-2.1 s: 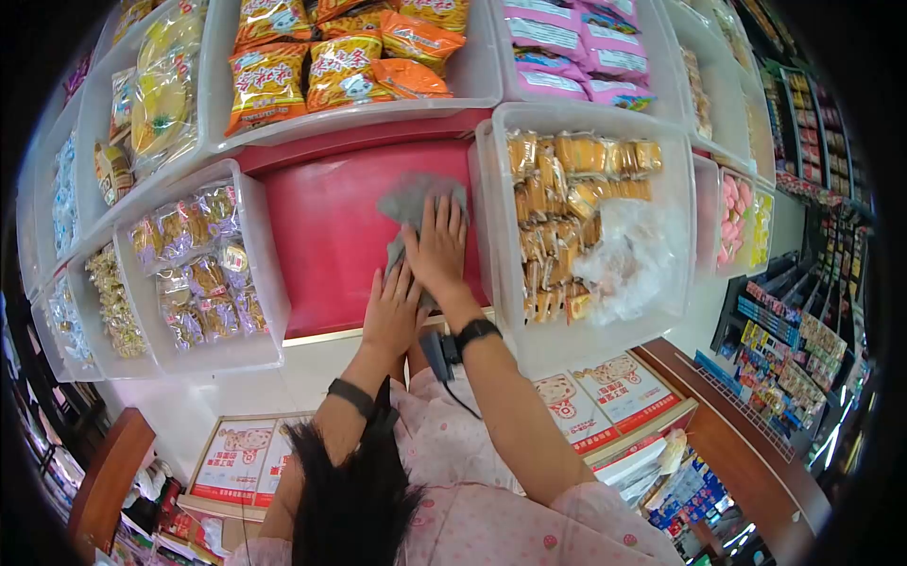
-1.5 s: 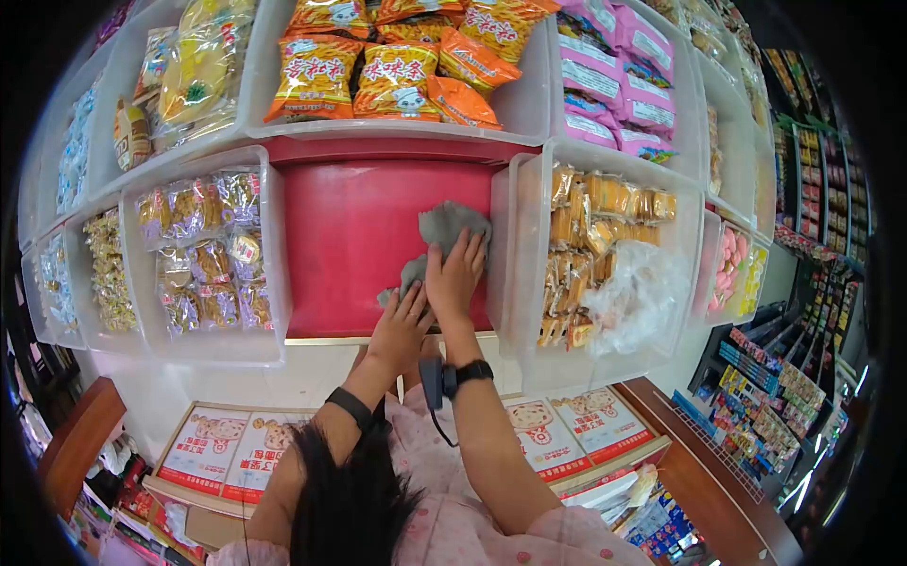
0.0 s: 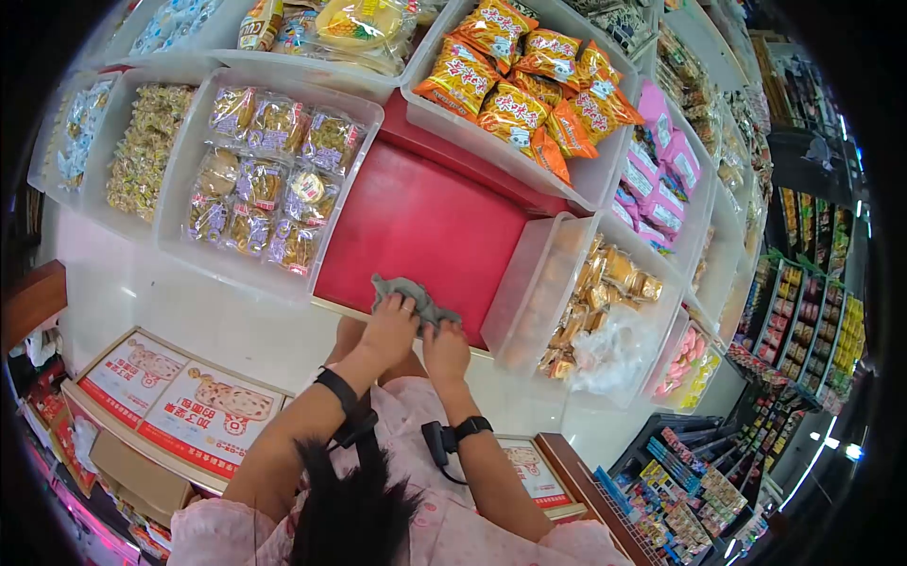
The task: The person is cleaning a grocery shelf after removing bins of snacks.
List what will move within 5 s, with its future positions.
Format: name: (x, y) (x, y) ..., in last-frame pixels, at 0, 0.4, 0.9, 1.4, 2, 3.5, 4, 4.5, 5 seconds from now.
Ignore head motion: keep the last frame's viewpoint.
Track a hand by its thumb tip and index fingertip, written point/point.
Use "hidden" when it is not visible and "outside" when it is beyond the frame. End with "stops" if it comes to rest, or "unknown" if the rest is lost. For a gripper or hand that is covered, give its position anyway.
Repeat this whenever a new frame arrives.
gray cleaning cloth: (415, 300) (461, 224) (474, 229) (472, 232) (443, 198) (398, 177) (434, 198) (416, 225) (413, 190)
left hand: (415, 331)/(414, 322) (436, 278)/(440, 260) (448, 269)/(462, 250) (438, 280)/(454, 259) (411, 285)/(425, 261) (384, 277)/(396, 236) (390, 279)/(403, 234) (393, 275)/(405, 238) (393, 288)/(401, 244)
right hand: (433, 323)/(445, 325) (473, 217)/(516, 207) (503, 202)/(549, 200) (489, 210)/(540, 200) (432, 204)/(470, 179) (406, 178)/(407, 141) (449, 216)/(468, 191) (411, 166)/(419, 160) (421, 217)/(435, 198)

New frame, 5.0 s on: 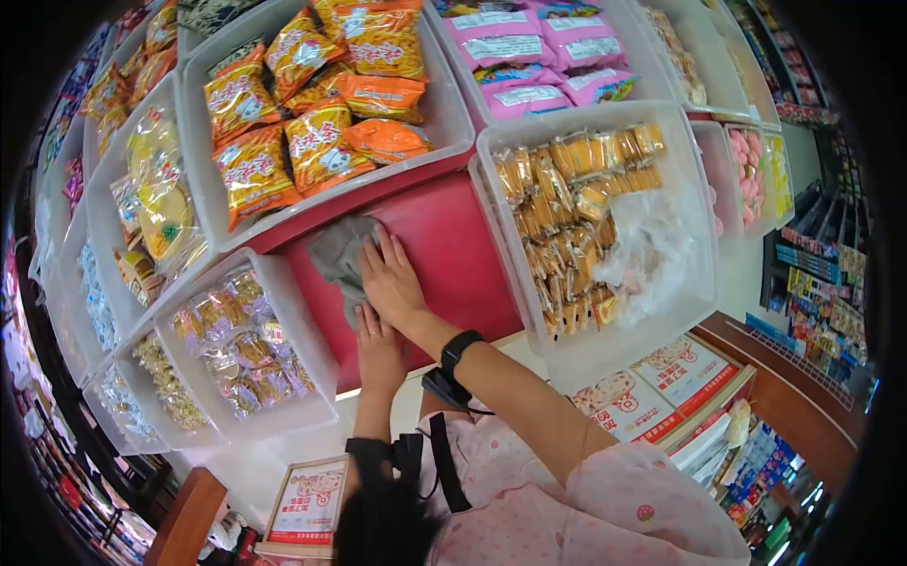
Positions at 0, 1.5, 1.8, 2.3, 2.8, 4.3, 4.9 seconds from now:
gray cleaning cloth: (344, 258) (340, 297) (345, 253) (384, 309) (455, 315) (459, 325) (353, 339)
left hand: (404, 340)/(377, 304) (413, 331)/(393, 302) (448, 285)/(435, 253) (420, 374)/(412, 349) (493, 351)/(482, 317) (467, 367)/(463, 334) (402, 387)/(378, 362)
right hand: (367, 274)/(365, 246) (330, 317)/(315, 280) (363, 262)/(363, 220) (377, 346)/(374, 310) (465, 332)/(474, 302) (427, 363)/(446, 320) (354, 392)/(349, 367)

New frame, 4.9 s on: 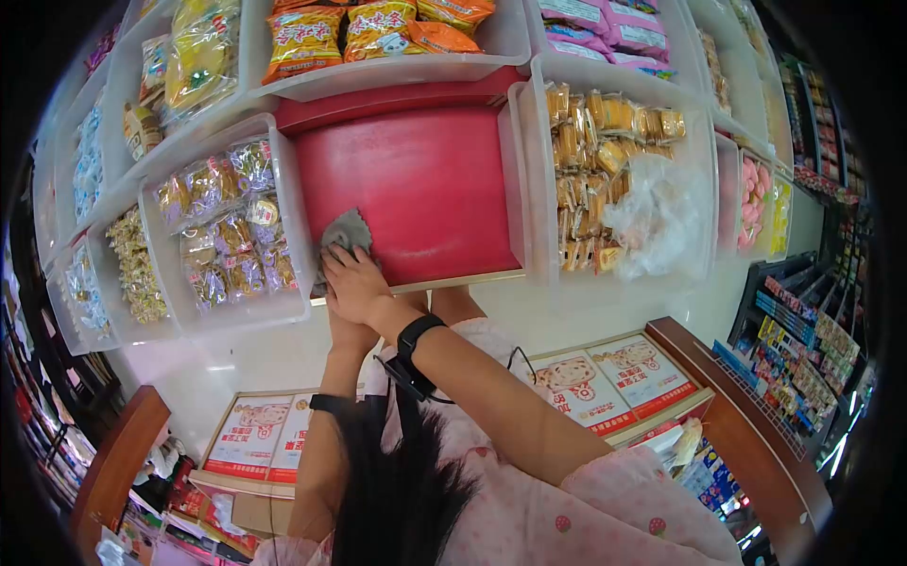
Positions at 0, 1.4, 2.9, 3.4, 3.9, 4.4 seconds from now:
gray cleaning cloth: (344, 238) (360, 167) (217, 258) stops
clear bin of golden cakes with a plastic bag: (621, 181) (621, 181) (621, 181) (622, 182) (562, 205) (398, 212)
left hand: (380, 303)/(363, 270) (385, 233)/(369, 205) (329, 241)/(317, 217) (556, 194)/(535, 200) (318, 248)/(318, 261) (280, 252)/(274, 268)
right hand: (331, 294)/(331, 269) (317, 204)/(309, 173) (733, 252)/(742, 247) (704, 208)/(710, 225) (679, 247)/(687, 270) (534, 222)/(552, 244)

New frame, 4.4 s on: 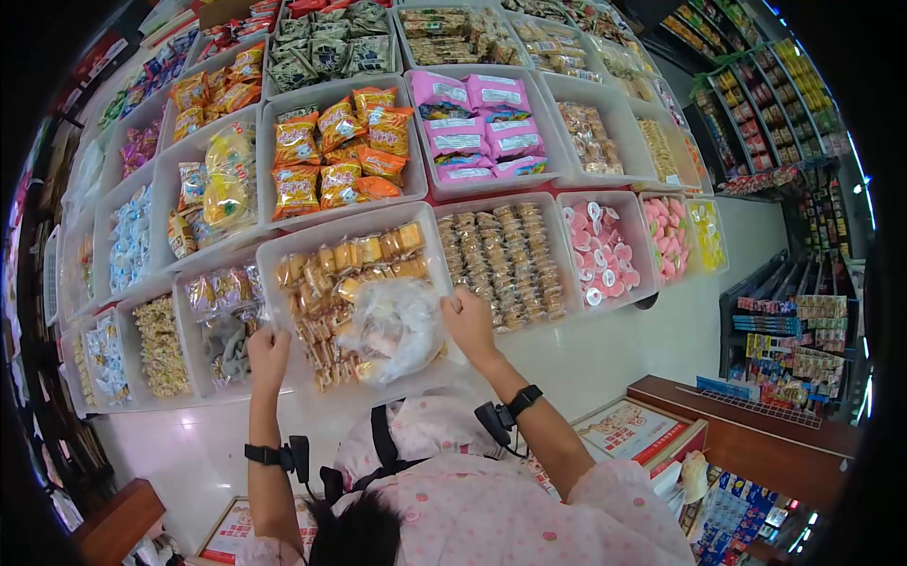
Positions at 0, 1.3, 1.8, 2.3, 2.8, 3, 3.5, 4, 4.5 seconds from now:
clear bin of purple-wrapped pastries: (227, 323) (227, 323) (227, 323) (227, 323) (233, 327) (233, 325) (234, 327) (235, 327) (248, 323)
left hand: (285, 332)/(281, 343) (297, 321)/(297, 324) (294, 324)/(289, 324) (216, 371)/(216, 382) (196, 367)/(185, 364) (192, 357)/(179, 351) (187, 356)/(175, 346) (196, 391)/(192, 401) (213, 390)/(225, 388)
right hand: (444, 298)/(460, 311) (434, 296)/(445, 300) (436, 298)/(446, 302) (428, 314)/(434, 325) (285, 347)/(297, 338) (287, 341)/(298, 333) (289, 342)/(294, 328) (292, 378)/(310, 368) (279, 375)/(280, 377)

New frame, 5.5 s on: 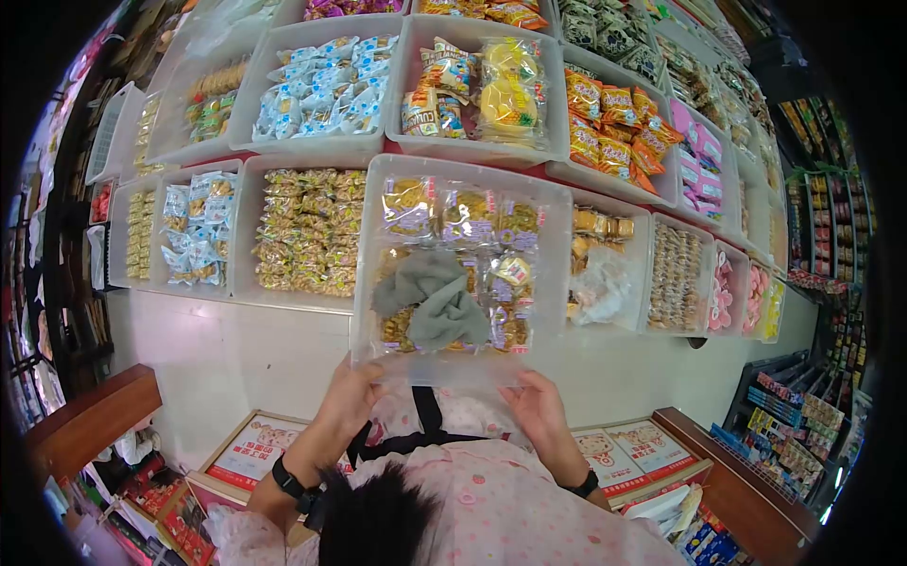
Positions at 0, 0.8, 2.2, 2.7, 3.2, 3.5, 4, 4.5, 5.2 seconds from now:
gray cleaning cloth: (432, 299) (432, 299) (648, 272) (465, 318) (470, 302) (467, 308) (487, 295) (497, 273) (487, 280)
clear bin of purple-wrapped pastries: (458, 269) (613, 277) (612, 264) stops
left hand: (384, 369)/(387, 342) (574, 334)/(558, 320) (451, 255)/(460, 235) (422, 298)/(423, 278) (436, 289)/(445, 273) (453, 292)/(460, 282) (459, 281)/(464, 272) (471, 245)/(473, 237) (471, 263)/(474, 256)
right hand: (527, 376)/(521, 368) (656, 357)/(652, 352) (658, 290)/(654, 249) (483, 312)/(491, 290) (488, 297)/(488, 283) (476, 300)/(486, 293) (476, 283)/(484, 283) (492, 244)/(495, 248) (489, 268)/(496, 267)

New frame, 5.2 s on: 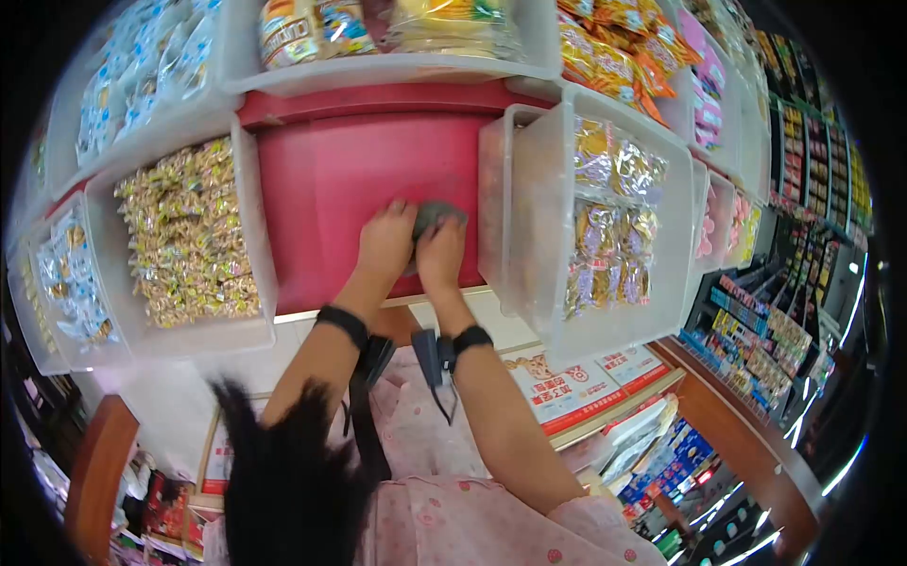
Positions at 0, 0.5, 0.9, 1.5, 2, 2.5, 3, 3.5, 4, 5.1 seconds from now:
gray cleaning cloth: (428, 224) (417, 193) (409, 202) (362, 158) (380, 175) (322, 161) (315, 199) (328, 256) (329, 317) (316, 341)
left hand: (405, 227)/(408, 216) (399, 198)/(400, 177) (405, 249)/(410, 206) (375, 225)/(365, 187) (395, 228)/(375, 182) (358, 214)/(338, 190) (370, 258)/(352, 241) (390, 299)/(376, 291) (374, 335)/(354, 330) (357, 355)/(340, 352)
right hand: (431, 226)/(440, 222) (435, 174)/(446, 174) (422, 188)/(456, 171) (316, 179)/(332, 136) (379, 160)/(409, 132) (295, 171)/(270, 140) (302, 238)/(274, 227) (322, 294)/(295, 296) (333, 311)/(311, 310) (315, 328)/(299, 327)

